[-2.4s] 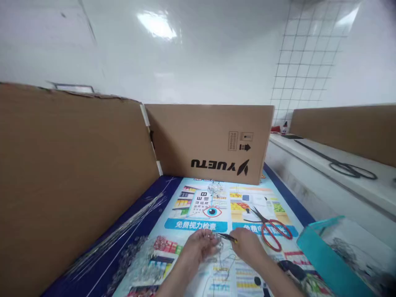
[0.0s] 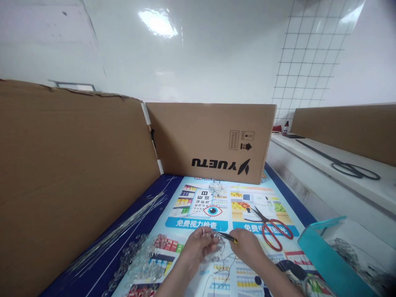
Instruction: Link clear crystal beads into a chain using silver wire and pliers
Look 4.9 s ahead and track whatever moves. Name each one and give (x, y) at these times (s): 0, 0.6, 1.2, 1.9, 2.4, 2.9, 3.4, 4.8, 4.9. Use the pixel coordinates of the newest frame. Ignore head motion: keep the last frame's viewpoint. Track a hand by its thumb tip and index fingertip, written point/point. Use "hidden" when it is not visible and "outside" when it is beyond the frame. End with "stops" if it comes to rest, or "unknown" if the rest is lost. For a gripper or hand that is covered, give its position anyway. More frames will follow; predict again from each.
yellow-handled needle-nose pliers: (231, 238) (229, 239) (228, 239) (228, 240) (229, 239) (229, 238) (227, 240) (225, 244) (225, 243)
clear crystal bead chain on silver wire: (213, 247) (212, 248) (210, 251) (210, 250) (211, 249) (210, 247) (208, 250) (206, 253) (205, 253)
left hand: (215, 235)/(211, 230) (218, 236)/(211, 232) (217, 235)/(211, 233) (214, 232)/(208, 233) (213, 232)/(209, 232) (213, 233)/(208, 230) (211, 224)/(213, 224) stops

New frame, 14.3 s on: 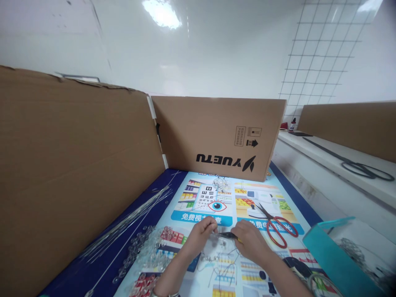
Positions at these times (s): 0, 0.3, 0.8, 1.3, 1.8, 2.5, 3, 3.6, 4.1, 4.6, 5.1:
left hand: (215, 223)/(217, 230) (216, 226)/(218, 233) (217, 226)/(218, 234) (217, 226)/(218, 234) (217, 225)/(218, 233) (213, 222)/(215, 224) (211, 223)/(214, 222) (211, 225)/(214, 221) (211, 224)/(213, 220) (209, 223)/(213, 220) (202, 216)/(205, 213)

